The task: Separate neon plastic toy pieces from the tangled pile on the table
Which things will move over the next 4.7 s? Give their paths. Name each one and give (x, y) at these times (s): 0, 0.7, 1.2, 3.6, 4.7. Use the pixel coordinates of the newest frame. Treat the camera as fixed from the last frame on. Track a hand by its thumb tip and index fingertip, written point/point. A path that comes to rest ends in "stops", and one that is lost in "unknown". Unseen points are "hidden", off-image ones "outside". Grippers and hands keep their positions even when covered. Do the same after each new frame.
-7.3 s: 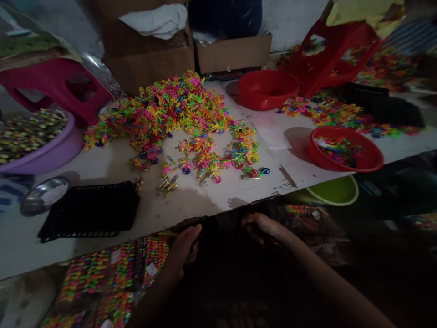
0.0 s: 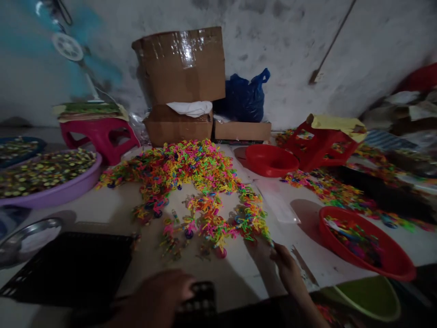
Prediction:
black slotted plastic rack: (196, 303) (184, 295) stops
green toy with blue wheel: (268, 241) (230, 264) (257, 267) (260, 242) (260, 242)
pink toy bicycle with blue wheels: hidden hidden hidden (196, 233) (192, 242)
left hand: (186, 289)/(191, 289) (224, 268)/(225, 266) (250, 262)/(250, 258) (182, 248)/(177, 233) (189, 240)/(193, 248)
right hand: (273, 249)/(271, 245) (236, 284)/(228, 275) (271, 235)/(274, 240) (220, 235)/(219, 241) (205, 245)/(203, 245)

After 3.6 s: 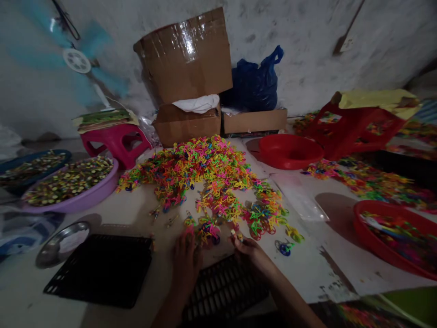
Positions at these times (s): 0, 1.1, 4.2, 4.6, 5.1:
black slotted plastic rack: (222, 287) (222, 287) (252, 253) (238, 276) (251, 273)
pink toy bicycle with blue wheels: (212, 233) (208, 245) hidden (235, 232) (221, 259)
left hand: (199, 248)/(193, 233) (205, 243)/(210, 250) (219, 273)/(220, 252) (214, 316)/(216, 291) (203, 290)/(209, 278)
right hand: (237, 237)/(236, 241) (222, 247)/(219, 246) (245, 227)/(245, 219) (235, 239)/(234, 237) (221, 264)/(213, 257)

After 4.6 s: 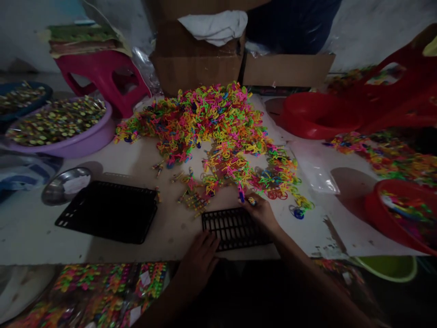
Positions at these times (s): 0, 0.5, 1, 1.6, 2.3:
black slotted plastic rack: (236, 229) (246, 228) (249, 226) stops
pink toy bicycle with blue wheels: (242, 195) (225, 216) (210, 207) (217, 211) (211, 215)
left hand: (215, 258)/(219, 241) (206, 238)/(213, 230) (315, 222)/(315, 207) (201, 229)/(200, 216) (204, 228)/(206, 214)
right hand: (242, 201)/(240, 199) (225, 220)/(217, 214) (213, 217)/(210, 208) (218, 217)/(212, 217) (225, 211)/(218, 203)

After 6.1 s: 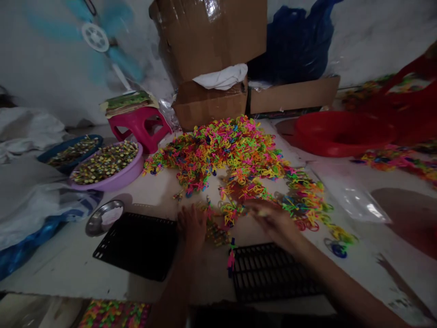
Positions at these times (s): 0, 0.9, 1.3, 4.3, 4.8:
bunch of small yellow-capped pins: (216, 233) (216, 223) (223, 216) (204, 236) (202, 232)
left hand: (204, 214)/(193, 205) (222, 246)/(224, 226) (222, 223)/(220, 219) (215, 245)/(218, 235) unknown
right hand: (248, 216)/(238, 208) (248, 215)/(247, 212) (251, 219)/(252, 222) (216, 228)/(217, 225) (205, 176)/(208, 181)

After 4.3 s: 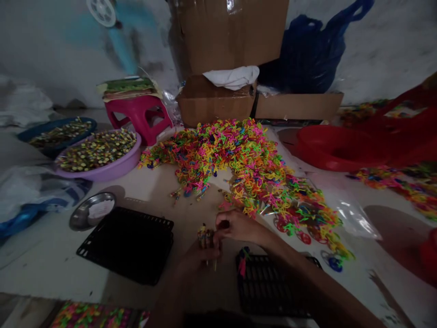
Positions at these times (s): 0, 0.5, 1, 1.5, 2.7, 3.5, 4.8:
bunch of small yellow-capped pins: (207, 241) (203, 236) (200, 232) (229, 246) (238, 256) (205, 227) hidden
green and pink toy bicycle: hidden (201, 185) (230, 202) (251, 257) (254, 243) (240, 190) hidden
right hand: (219, 233)/(220, 230) (207, 176)/(209, 182) (236, 203)/(242, 210) (263, 255)/(251, 245) (261, 232)/(261, 240) (244, 193)/(242, 194) unknown

